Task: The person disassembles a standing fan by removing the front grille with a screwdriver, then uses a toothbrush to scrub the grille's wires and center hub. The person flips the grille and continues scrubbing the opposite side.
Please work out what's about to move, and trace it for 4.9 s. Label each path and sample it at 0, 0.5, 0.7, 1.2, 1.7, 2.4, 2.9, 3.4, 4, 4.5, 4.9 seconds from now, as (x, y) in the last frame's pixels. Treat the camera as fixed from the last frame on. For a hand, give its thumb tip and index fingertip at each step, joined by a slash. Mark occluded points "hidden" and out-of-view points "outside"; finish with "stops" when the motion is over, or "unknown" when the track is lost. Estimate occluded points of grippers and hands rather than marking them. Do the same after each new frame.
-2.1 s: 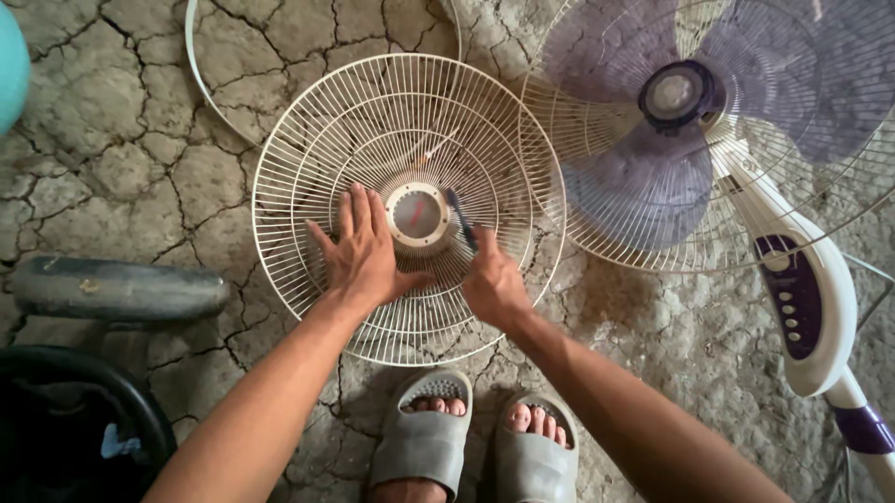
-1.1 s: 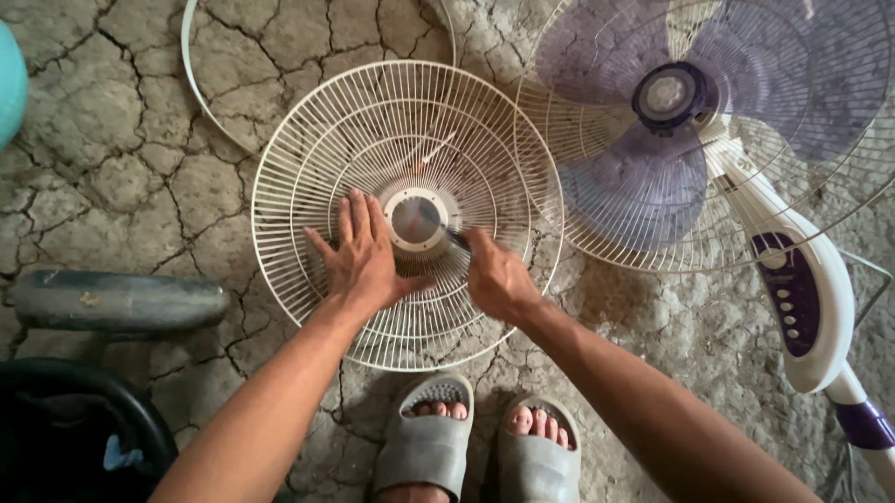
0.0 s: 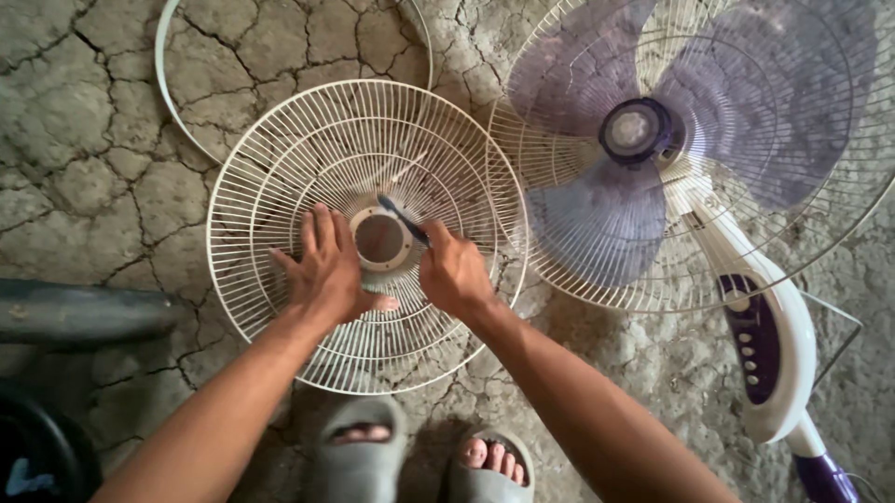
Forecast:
blue toothbrush: (408, 224) (392, 225) (379, 255) (405, 247) (429, 238) (418, 239) (414, 255) (427, 245) (439, 270) (456, 238) (464, 236)
left hand: (397, 312)/(332, 210) (394, 318)/(329, 215) (393, 310)/(336, 209) (385, 304)/(339, 214) (378, 290)/(337, 222) (379, 295)/(334, 222) (381, 295)/(338, 220) (385, 295)/(340, 223) (391, 294)/(340, 224) (424, 183)/(415, 140) (484, 125)/(446, 108)
right hand: (434, 244)/(428, 227) (418, 255)/(414, 225) (407, 266)/(410, 239) (419, 260)/(417, 239) (439, 274)/(439, 256) (432, 276)/(431, 262) (425, 284)/(430, 264) (447, 275)/(441, 269) (454, 300)/(453, 287) (464, 275)/(469, 260) (480, 261)/(481, 244)

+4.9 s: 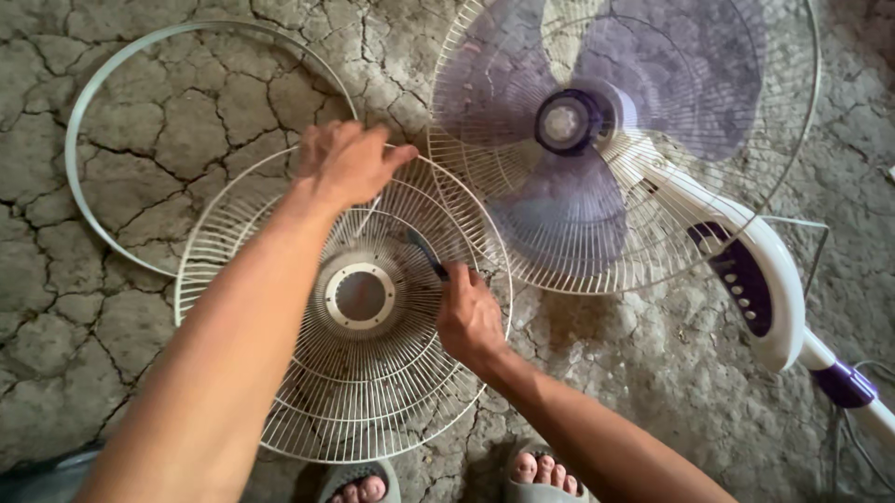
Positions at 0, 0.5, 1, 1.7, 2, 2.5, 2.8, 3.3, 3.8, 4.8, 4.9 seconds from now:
white wire fan grille: (354, 298) (356, 283) (396, 285) (376, 267) (372, 256) (364, 249) (333, 242) (331, 237) (350, 226) (394, 176) (393, 178)
blue toothbrush: (434, 261) (396, 199) (381, 212) (381, 266) (411, 248) (418, 232) (416, 205) (400, 205) (416, 205) (476, 200) (471, 207)
left hand: (411, 154)/(372, 150) (269, 88)/(231, 139) (189, 214)/(200, 255) (153, 208)/(174, 221) (155, 207)/(170, 215) (124, 214)/(151, 205) (50, 246)/(84, 233) (57, 269)/(103, 257) (95, 236)/(141, 226) (158, 200)/(203, 198) (160, 203)/(206, 202)
right hand: (456, 280)/(452, 263) (428, 233)/(420, 208) (402, 241)/(396, 218) (424, 276)/(404, 257) (436, 269)/(421, 248) (430, 254)/(419, 235) (439, 248)/(423, 220) (429, 239)/(421, 216) (452, 234)/(444, 215) (485, 252)/(489, 231) (485, 249)/(486, 229)

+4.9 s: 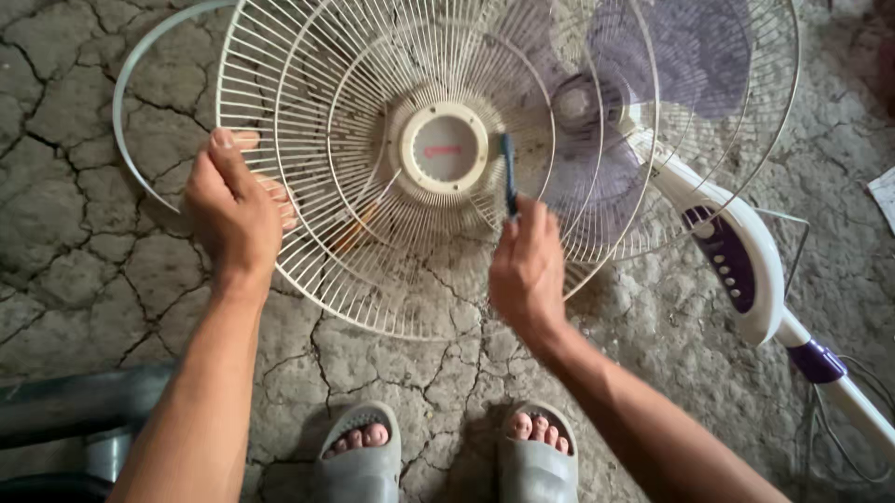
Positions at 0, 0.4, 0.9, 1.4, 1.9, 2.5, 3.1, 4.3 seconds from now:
white wire fan grille: (441, 141) (443, 129) (432, 111) (445, 127) (443, 129) (452, 128) (447, 156) (453, 184)
blue toothbrush: (509, 179) (519, 165) (523, 124) (516, 104) (516, 134) (498, 164) (488, 183) (459, 202)
left hand: (224, 135)/(262, 143) (222, 135)/(257, 140) (201, 129)/(241, 133) (209, 134)/(245, 136) (219, 136)/(254, 139) (221, 114)/(257, 121) (230, 96)/(257, 112) (258, 40)/(280, 68)
right hand: (519, 220)/(520, 202) (515, 208)/(520, 191) (529, 171)/(525, 162) (536, 148)/(529, 134) (531, 175)/(530, 163) (521, 203)/(516, 186) (522, 199)/(513, 181) (500, 218)/(487, 205)

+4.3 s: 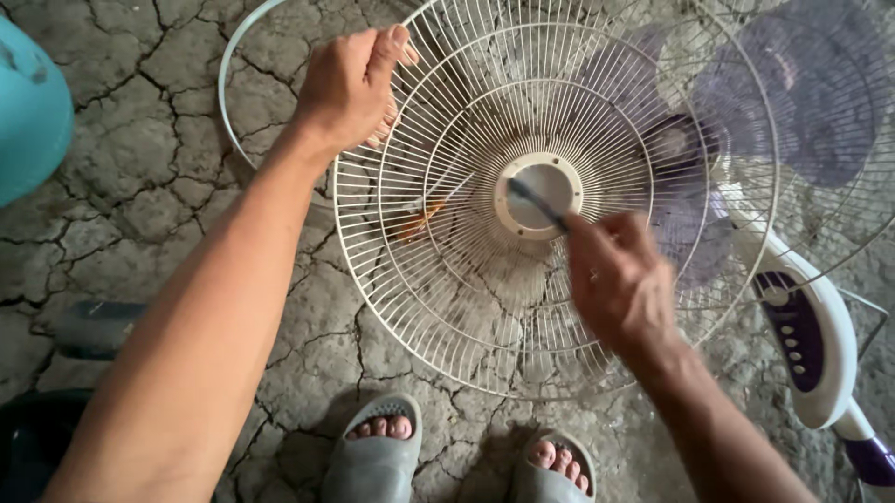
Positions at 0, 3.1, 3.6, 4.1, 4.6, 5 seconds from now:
white wire fan grille: (544, 193) (510, 163) (510, 159) (509, 162) (501, 146) (513, 133)
blue toothbrush: (547, 211) (546, 227) (547, 232) (587, 196) (628, 172) (611, 170)
left hand: (402, 25)/(405, 55) (337, 27)/(343, 34) (337, 22)/(344, 49) (343, 16)/(346, 31) (326, 8)/(338, 48) (329, 12)/(343, 45)
right hand: (586, 233)/(574, 218) (562, 224)/(562, 220) (589, 224)/(577, 228) (611, 201)/(606, 207) (653, 196)/(658, 195) (617, 217)/(618, 199)

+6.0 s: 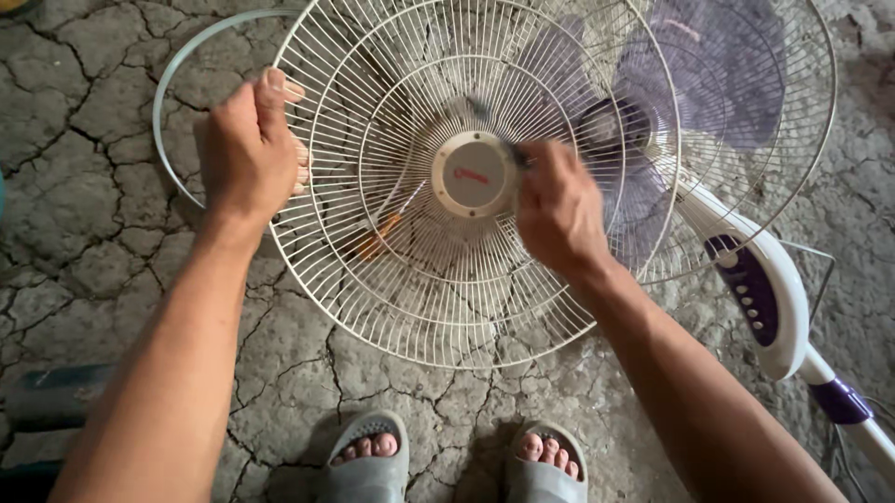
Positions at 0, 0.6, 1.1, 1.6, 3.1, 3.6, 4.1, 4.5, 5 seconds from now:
white wire fan grille: (473, 172) (476, 193) (488, 198) (496, 205) (486, 173) (476, 164) (476, 159) (481, 182) (434, 154)
blue toothbrush: (503, 137) (543, 124) (473, 149) (445, 130) (435, 220) (454, 215) (487, 175) (474, 178) (740, 105)
left hand: (273, 69)/(295, 96) (287, 80)/(305, 104) (314, 83)/(325, 106) (312, 86)/(329, 113) (278, 65)/(301, 91) (261, 57)/(289, 90) (265, 49)/(294, 80) (281, 63)/(307, 90) (227, 104)/(260, 119)
right hand: (537, 167)/(531, 154) (568, 156)/(556, 139) (495, 168)/(482, 144) (473, 176)/(466, 143) (482, 244)/(446, 220) (497, 236)/(474, 218) (519, 205)/(493, 182) (511, 195)/(485, 175) (662, 147)/(708, 130)

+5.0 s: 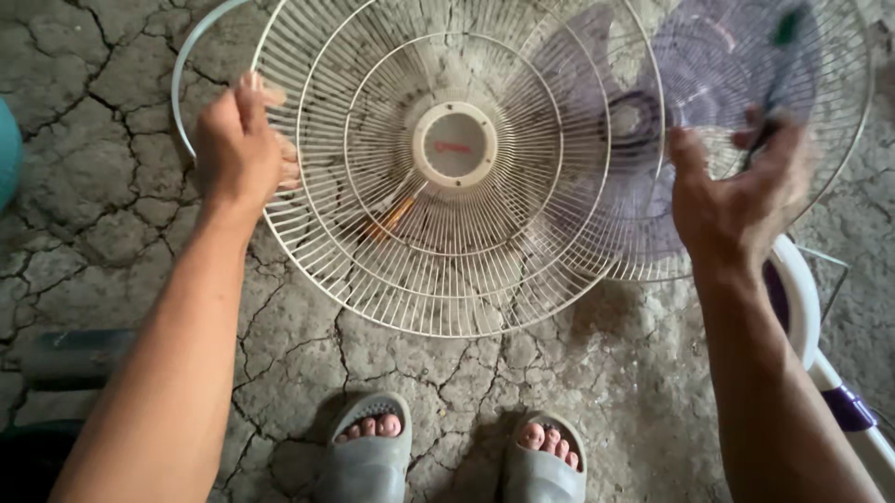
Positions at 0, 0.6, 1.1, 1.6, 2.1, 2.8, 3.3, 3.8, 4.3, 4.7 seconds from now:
white wire fan grille: (454, 142) (471, 41) (371, 84) (365, 134) (350, 161) (346, 168) (341, 165) (344, 170) (344, 156) (345, 154)
blue toothbrush: (772, 98) (821, 75) (477, 271) (438, 266) (409, 183) (369, 163) (348, 140) (336, 146) (363, 114) (398, 103)
left hand: (252, 85)/(283, 103) (322, 21)/(290, 15) (244, 63)/(353, 4) (246, 176)/(281, 115) (270, 193)/(188, 215) (366, 219)/(274, 190) (382, 221)/(274, 191) (385, 217)/(282, 188) (362, 166)/(308, 127) (373, 177)/(302, 132)
right hand: (689, 139)/(738, 123) (676, 94)/(692, 57) (510, 197)/(523, 161) (453, 268)/(446, 245) (447, 204)/(437, 198) (394, 180)/(380, 162) (376, 177)/(363, 145) (365, 175)/(338, 136) (396, 124)/(390, 108) (422, 125)/(414, 108)

